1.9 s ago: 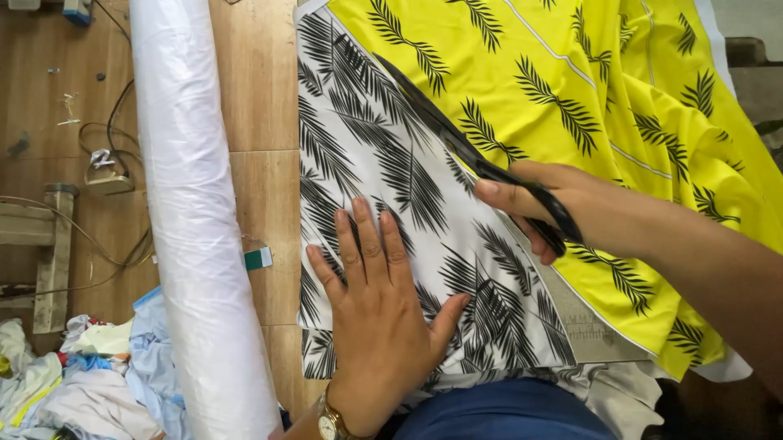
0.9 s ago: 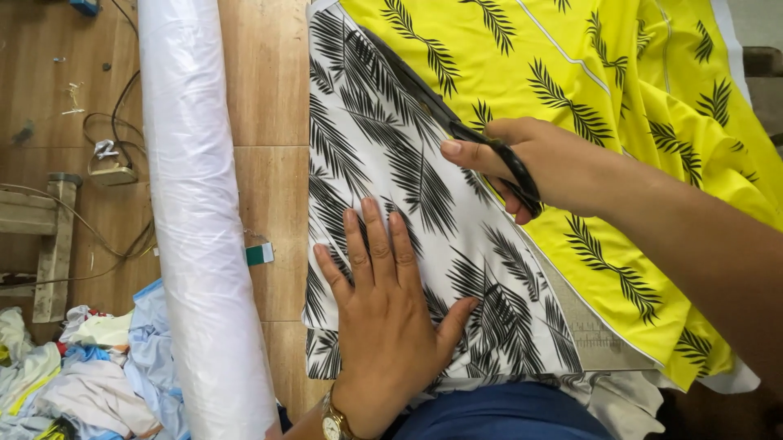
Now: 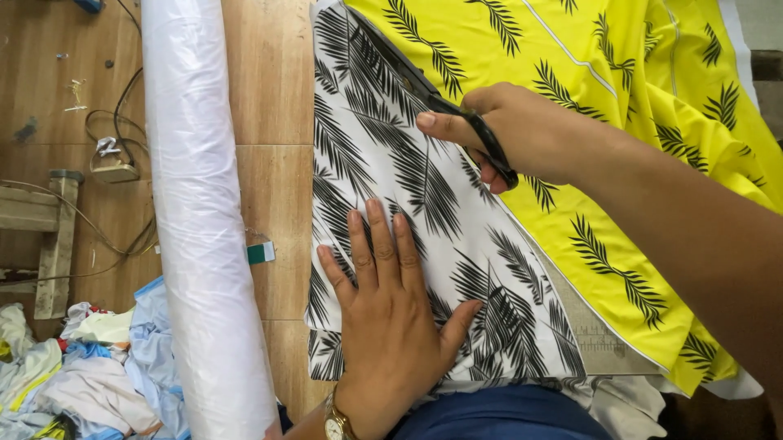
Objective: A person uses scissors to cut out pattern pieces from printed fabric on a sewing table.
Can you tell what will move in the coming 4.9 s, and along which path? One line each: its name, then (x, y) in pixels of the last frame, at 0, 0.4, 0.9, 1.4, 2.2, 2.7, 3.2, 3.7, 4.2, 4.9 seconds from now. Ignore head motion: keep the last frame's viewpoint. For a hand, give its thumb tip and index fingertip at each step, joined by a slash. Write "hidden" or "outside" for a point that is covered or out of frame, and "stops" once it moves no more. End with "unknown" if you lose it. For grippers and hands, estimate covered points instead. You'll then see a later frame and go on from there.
black tailor scissors: (433, 100) (412, 71) (467, 134) outside (777, 351) (765, 399) (743, 390) outside (755, 427) (761, 421)
yellow leaf-print fabric: (606, 104) (606, 104) (606, 104) (606, 104) (507, 200) (498, 201) (439, 152) (455, 150) (475, 167) (447, 70)
white fabric with black palm print: (425, 226) (425, 226) (427, 265) outside (691, 422) stops
left hand: (483, 301)/(399, 213) (483, 300)/(400, 215) (440, 296)/(390, 245) outside (471, 384)/(416, 310) (607, 173)/(620, 97) (512, 51)/outside (608, 63)/outside (615, 134)/(635, 61) outside
right hand: (413, 121)/(471, 142) (391, 87)/(455, 122) (465, 154)/(515, 197) outside outside outside outside outside outside outside

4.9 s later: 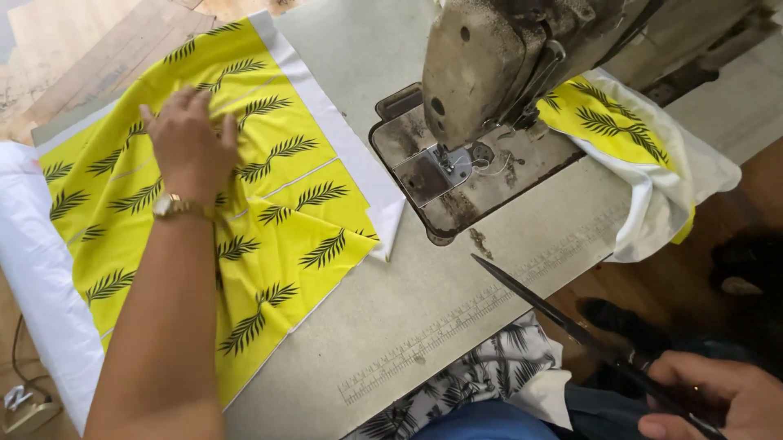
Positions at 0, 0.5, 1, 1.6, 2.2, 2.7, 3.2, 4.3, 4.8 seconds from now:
black tailor scissors: (590, 341) (570, 337) (575, 357) (615, 354) (573, 419) (571, 408) (566, 414) (555, 379) (541, 368)
yellow leaf-print fabric: (226, 208) (212, 255) (230, 266) (246, 288) stops
left hand: (240, 116)/(213, 94) (403, 333)/(433, 293) (349, 316)/(342, 248) (368, 353)/(343, 269) (338, 277)/(295, 214) (345, 274)/(296, 210) (374, 315)/(315, 225) stops
right hand: (633, 418)/(659, 413) (600, 400)/(599, 395) (603, 410)/(600, 429) (642, 414)/(627, 419) outside/(578, 437) outside/(572, 423) outside outside/(590, 391) (569, 431)/(556, 427)

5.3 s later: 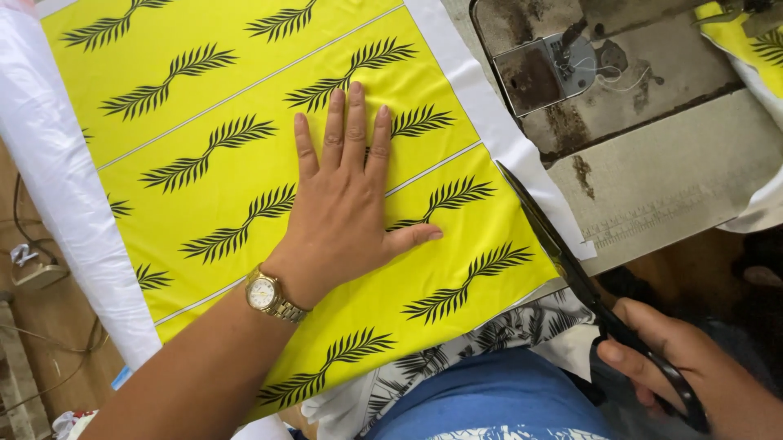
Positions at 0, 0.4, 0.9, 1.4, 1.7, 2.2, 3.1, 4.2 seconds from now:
black tailor scissors: (584, 290) (605, 288) (569, 260) (562, 246) (549, 214) (537, 188) (491, 128) (454, 57)
left hand: (445, 229)/(387, 106) (513, 356)/(542, 284) (515, 326)/(569, 275) (522, 324)/(572, 277) (520, 324)/(572, 276) (519, 325)/(571, 281) (520, 318)/(575, 274) (526, 319)/(578, 278)
right hand: (598, 347)/(615, 355) (628, 330)/(665, 373) (576, 308)/(567, 313) (563, 282)/(590, 315) (552, 246)/(578, 282) (537, 215)/(564, 252) (490, 165)/(519, 193) (442, 81)/(485, 117)

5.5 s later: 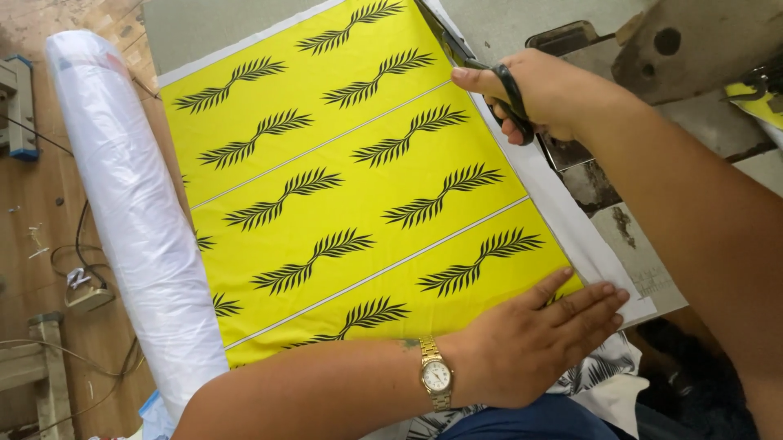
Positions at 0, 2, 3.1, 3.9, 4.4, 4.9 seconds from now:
black tailor scissors: (470, 64) (587, 190) (602, 216) (605, 213) (604, 225) (623, 237)
yellow leaf-print fabric: (349, 183) (349, 183) (384, 188) (396, 240) (373, 181) (362, 212)
white fabric edge strip: (557, 202) (68, 382) hidden hidden hidden hidden
left hand: (569, 359)/(622, 322) (72, 261)/(5, 264) (497, 254)/(475, 157) (321, 140)/(226, 117) (381, 61)/outside (392, 344)/(368, 242)
right hand: (452, 76)/(492, 104) (596, 246)/(623, 251) (618, 280)/(628, 272) (618, 275)/(630, 269) (621, 289)/(636, 281) (636, 298)/(658, 299)

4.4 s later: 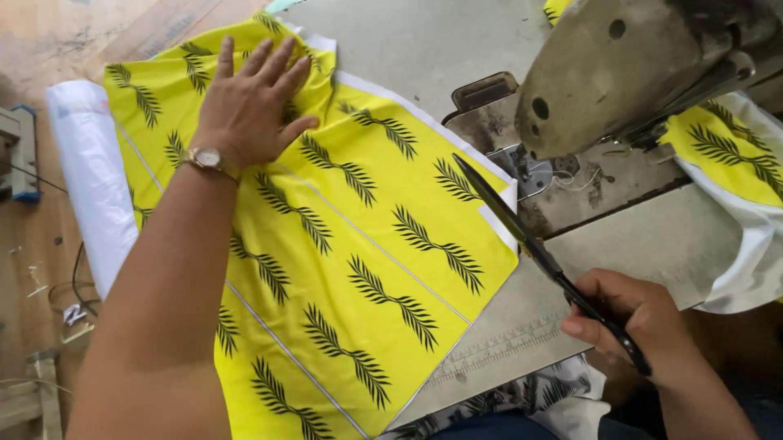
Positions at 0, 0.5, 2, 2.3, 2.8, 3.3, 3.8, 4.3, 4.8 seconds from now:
black tailor scissors: (546, 262) (560, 274) (601, 358) (613, 359) (623, 416) outside outside outside (612, 437)
yellow leaf-print fabric: (318, 232) (287, 268) (302, 246) (291, 230) (306, 257) stops
left hand: (321, 121)/(311, 56) (327, 395)/(307, 295) (302, 238)/(284, 181) (264, 248)/(195, 221) (478, 344)/(442, 254) (488, 366)/(451, 265) stops
right hand: (563, 325)/(577, 316) (575, 335)/(597, 335) outside/(642, 429) (647, 439)/outside outside outside outside outside outside

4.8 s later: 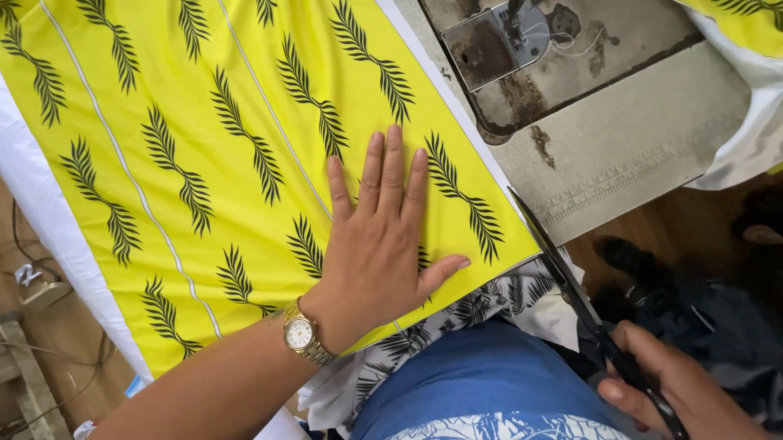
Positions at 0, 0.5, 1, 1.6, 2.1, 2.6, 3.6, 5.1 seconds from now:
black tailor scissors: (590, 321) (587, 314) (579, 291) (557, 262) (542, 228) (545, 227) (596, 318) (590, 323)
yellow leaf-print fabric: (257, 159) (257, 159) (257, 159) (257, 159) (257, 159) (249, 155) (250, 169) (247, 172)
left hand: (473, 257)/(425, 151) (474, 260)/(422, 151) (473, 258)/(423, 149) (470, 257)/(419, 153) (473, 260)/(419, 151) (295, 164)/(218, 94) (400, 166)/(357, 86) (483, 324)/(503, 294)
right hand: (597, 375)/(604, 376) (590, 366)/(598, 364) (592, 348)/(613, 354) (566, 314)/(590, 328) (550, 283)/(566, 295) (559, 284)/(579, 297) (655, 400)/(637, 355) (604, 379)/(618, 367)

